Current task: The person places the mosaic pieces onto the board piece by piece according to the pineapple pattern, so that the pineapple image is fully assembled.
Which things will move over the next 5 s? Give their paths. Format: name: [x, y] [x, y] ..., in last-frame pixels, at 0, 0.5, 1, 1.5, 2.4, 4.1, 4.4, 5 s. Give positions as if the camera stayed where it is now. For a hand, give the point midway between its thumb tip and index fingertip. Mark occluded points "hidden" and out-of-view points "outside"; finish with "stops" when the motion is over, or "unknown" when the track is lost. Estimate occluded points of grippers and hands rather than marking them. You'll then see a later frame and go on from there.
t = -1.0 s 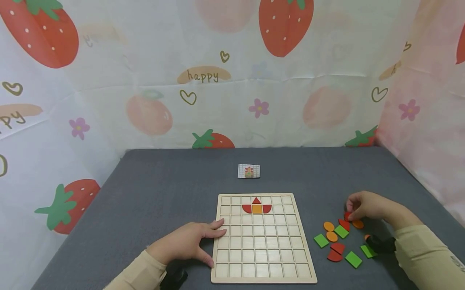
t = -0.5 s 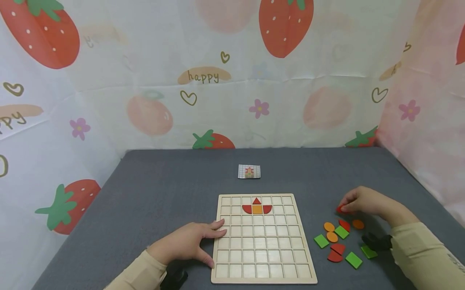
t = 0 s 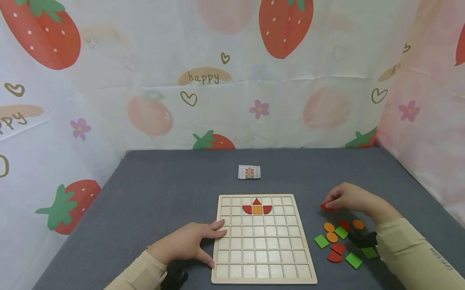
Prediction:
red quarter-circle mosaic piece: [326, 208] [304, 207] [282, 208] [272, 212] [254, 218] [248, 221] stops
right hand: [315, 203] [298, 202] [277, 203] [266, 206] [248, 209] [247, 213] [248, 211] [268, 201]

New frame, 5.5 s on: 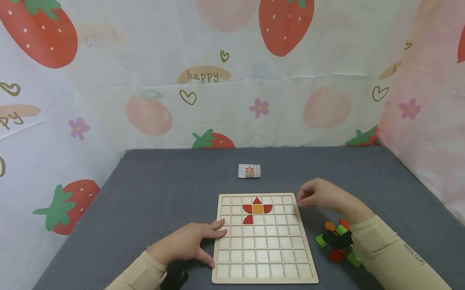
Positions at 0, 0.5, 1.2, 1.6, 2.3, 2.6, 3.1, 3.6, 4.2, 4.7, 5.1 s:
orange round mosaic piece: [330, 226] [330, 226] [329, 226] [330, 227] [319, 220] [302, 214] [275, 212] [260, 216] [259, 219] stops
right hand: [292, 200] [313, 212] [319, 221] [320, 221] [308, 212] [293, 207] [269, 206] [257, 208] [255, 211] [256, 212] [259, 209]

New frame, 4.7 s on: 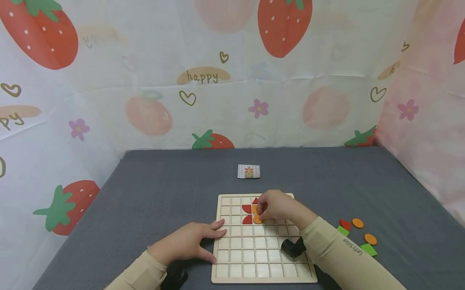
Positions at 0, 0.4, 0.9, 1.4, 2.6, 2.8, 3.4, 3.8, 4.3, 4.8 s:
red quarter-circle mosaic piece: [346, 224] [346, 224] [346, 224] [346, 224] [345, 225] [345, 224] [341, 223] [336, 211] [320, 213] [307, 212]
right hand: [256, 212] [259, 209] [276, 201] [299, 203] [333, 218] [336, 221] [333, 221] [326, 212] [312, 209] [300, 208]

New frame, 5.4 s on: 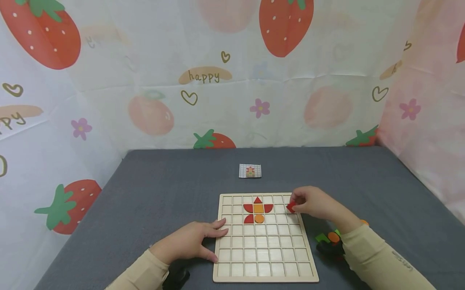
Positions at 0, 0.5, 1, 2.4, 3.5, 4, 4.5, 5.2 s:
red quarter-circle mosaic piece: [291, 208] [278, 213] [271, 217] stops
right hand: [284, 204] [273, 207] [266, 209] [266, 212] [271, 208] [292, 207] [311, 213] [320, 228]

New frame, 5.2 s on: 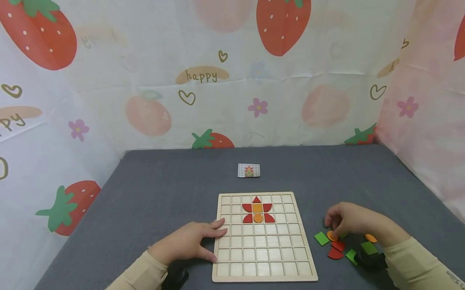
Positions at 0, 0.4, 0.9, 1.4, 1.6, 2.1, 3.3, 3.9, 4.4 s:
orange round mosaic piece: [332, 236] [331, 235] [333, 236] [325, 227] [319, 225] [298, 221] [249, 227] stops
right hand: [319, 227] [321, 229] [322, 230] [314, 220] [309, 217] [290, 213] [246, 217] stops

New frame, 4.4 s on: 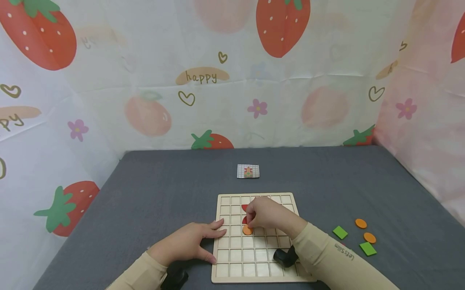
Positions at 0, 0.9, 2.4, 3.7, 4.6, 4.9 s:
green square mosaic piece: hidden hidden [320, 240] [302, 220] [262, 225] [259, 228]
right hand: [246, 221] [261, 210] [311, 231] [296, 215] [259, 218] [256, 219]

